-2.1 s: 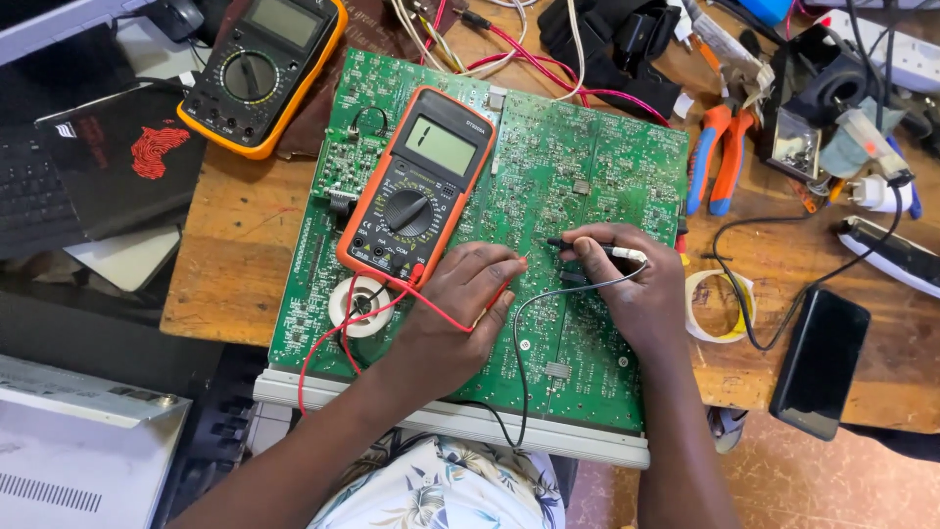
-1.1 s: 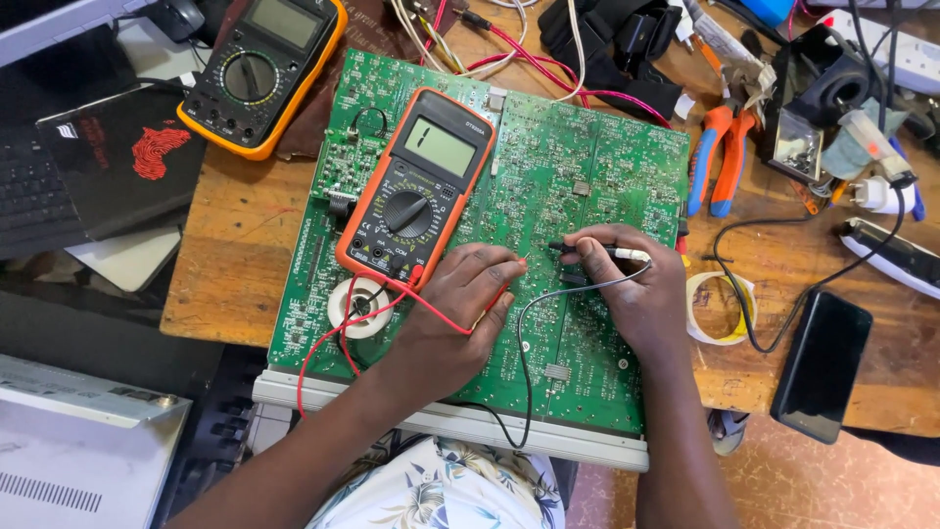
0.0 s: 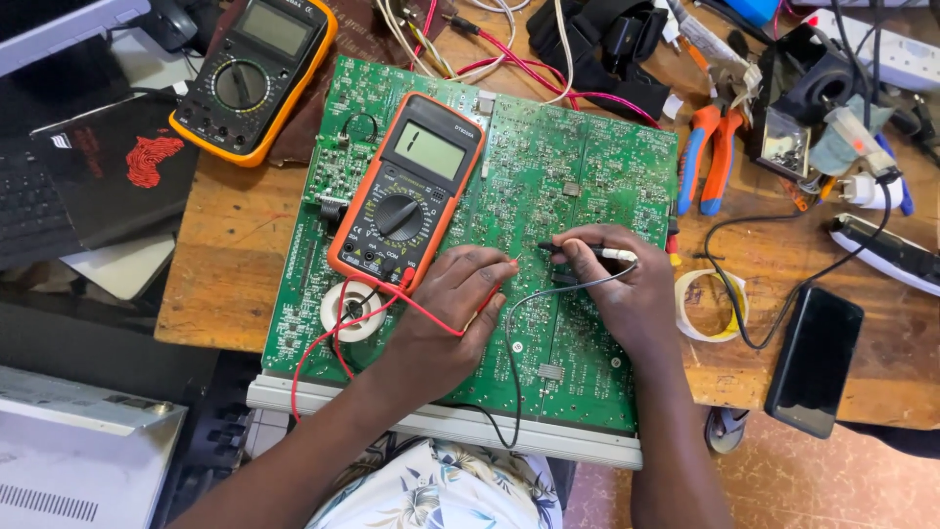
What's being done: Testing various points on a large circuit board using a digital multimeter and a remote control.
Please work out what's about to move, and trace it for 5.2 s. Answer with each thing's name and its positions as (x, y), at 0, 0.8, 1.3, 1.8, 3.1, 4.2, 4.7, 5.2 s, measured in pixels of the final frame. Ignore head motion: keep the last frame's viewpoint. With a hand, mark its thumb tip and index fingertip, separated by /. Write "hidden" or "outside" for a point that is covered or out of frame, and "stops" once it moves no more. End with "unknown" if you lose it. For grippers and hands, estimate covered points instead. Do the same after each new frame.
black multimeter probe: (585, 250) (586, 250) (583, 252) (650, 256) (721, 282) (729, 267) (645, 241) (602, 244)
right hand: (565, 242)/(556, 240) (566, 242)/(557, 239) (561, 245)/(556, 238) (661, 214)/(627, 258) (718, 272)/(720, 245) (733, 239)/(741, 214) (606, 233)/(583, 225) (561, 240)/(568, 227)

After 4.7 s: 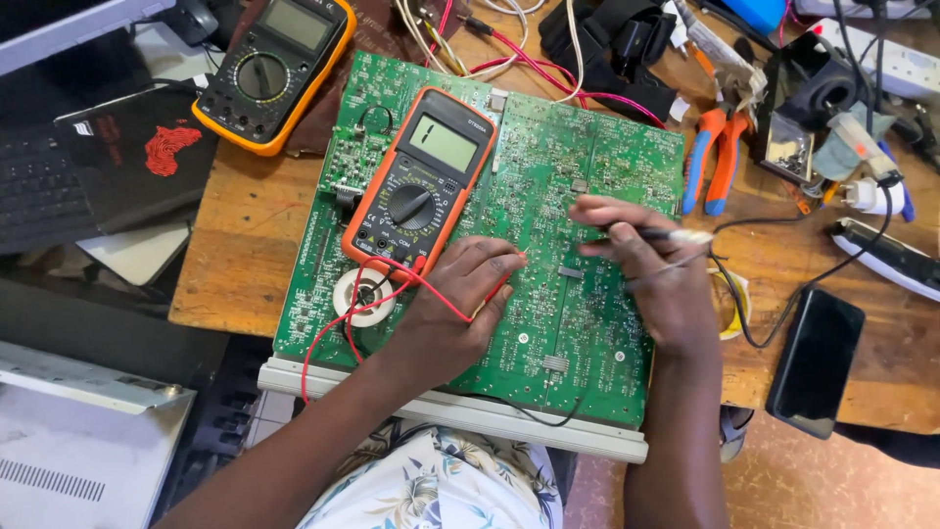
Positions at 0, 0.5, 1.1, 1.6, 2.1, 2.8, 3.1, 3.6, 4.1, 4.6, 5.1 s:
black multimeter probe: (654, 234) (611, 237) (593, 244) (593, 243) (596, 238) (597, 241) (594, 237) (594, 241) (614, 276) stops
right hand: (616, 226)/(594, 218) (572, 233)/(578, 220) (562, 245)/(574, 236) (565, 244)/(573, 236) (565, 239)/(575, 232) (567, 240)/(577, 234) (566, 237)/(576, 231) (566, 240)/(575, 234) (638, 305)/(608, 245) outside outside

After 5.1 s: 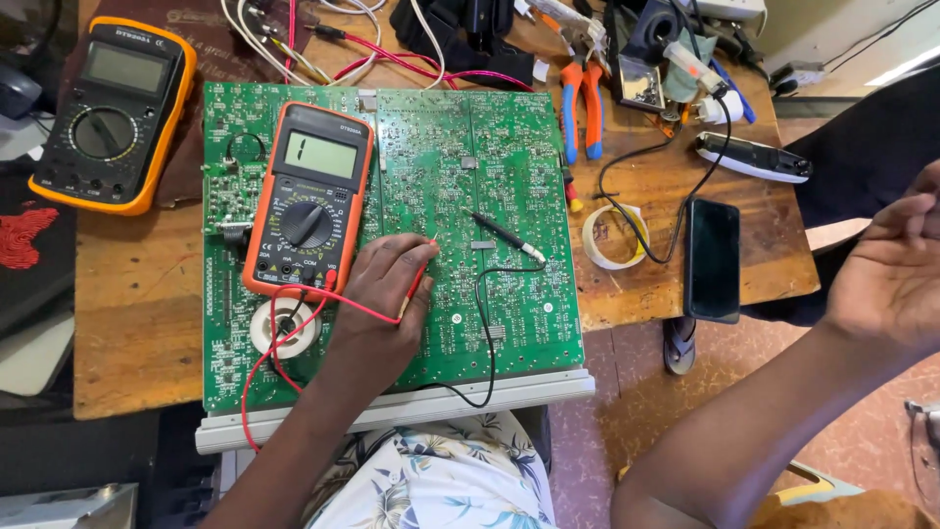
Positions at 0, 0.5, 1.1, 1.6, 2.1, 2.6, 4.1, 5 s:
black multimeter probe: (507, 237) (507, 237) (507, 237) (507, 237) (507, 237) (507, 237) (507, 237) (533, 193)
black remote control: hidden hidden (677, 193) (633, 224) (612, 222) (609, 226) hidden hidden
right hand: outside outside/(930, 167) (725, 179)/(723, 175) (653, 189)/(630, 171) (632, 186)/(607, 182) (631, 183)/(604, 188) (620, 201)/(626, 179) (543, 195)/(543, 185)

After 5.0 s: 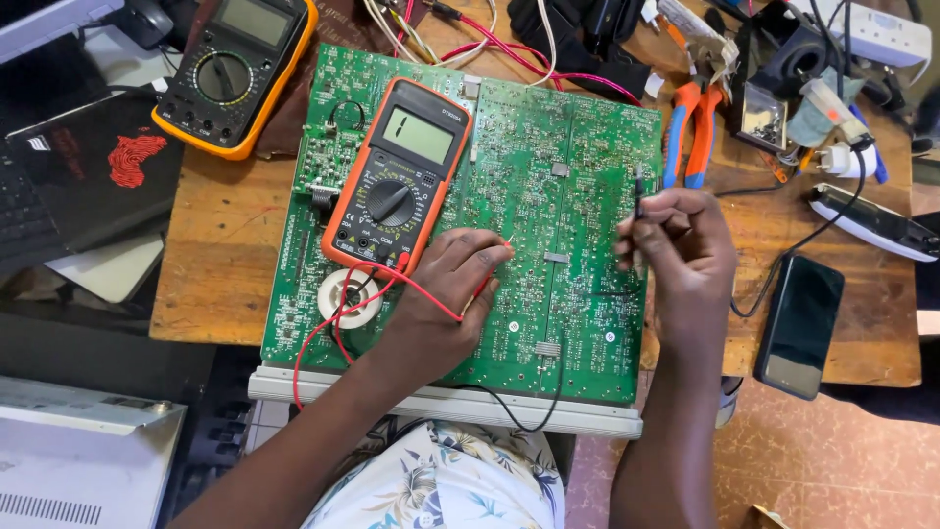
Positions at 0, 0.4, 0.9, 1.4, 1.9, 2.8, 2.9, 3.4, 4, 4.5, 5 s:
black multimeter probe: (639, 220) (650, 201) (584, 213) stops
right hand: (641, 222)/(644, 211) (635, 214)/(646, 168) (559, 204)/(557, 180) (551, 210)/(551, 199) stops

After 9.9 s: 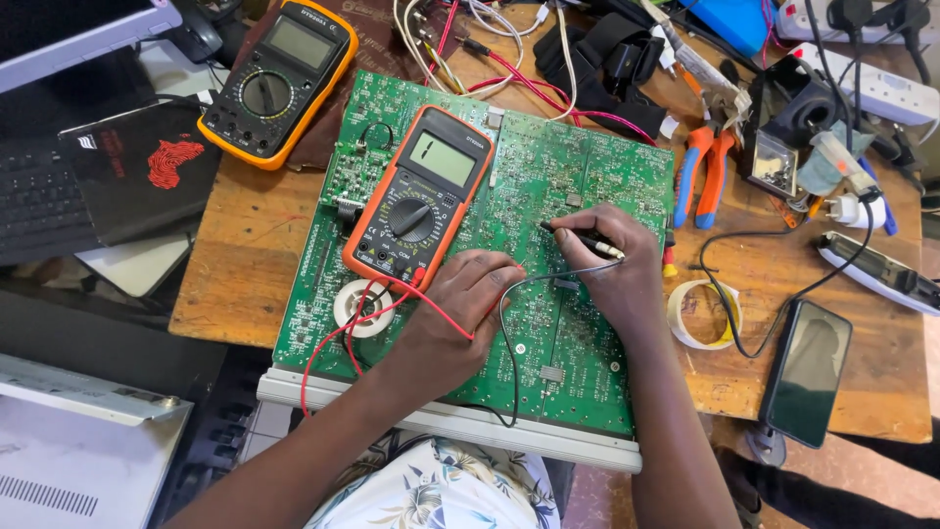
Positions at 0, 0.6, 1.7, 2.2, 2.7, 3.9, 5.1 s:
black multimeter probe: (583, 240) (582, 240) (559, 304) (563, 307) (632, 324) (589, 307) (589, 310)
left hand: (503, 295)/(526, 277) (504, 295)/(525, 277) (503, 300)/(525, 278) (501, 293)/(521, 277) (510, 307)/(527, 290) (518, 307)/(538, 288) (522, 307)/(541, 290)
right hand: (559, 230)/(551, 223) (558, 232)/(550, 225) (543, 294)/(539, 281) (546, 297)/(539, 287) (620, 322)/(618, 300) (571, 291)/(572, 285) (569, 291)/(568, 288)

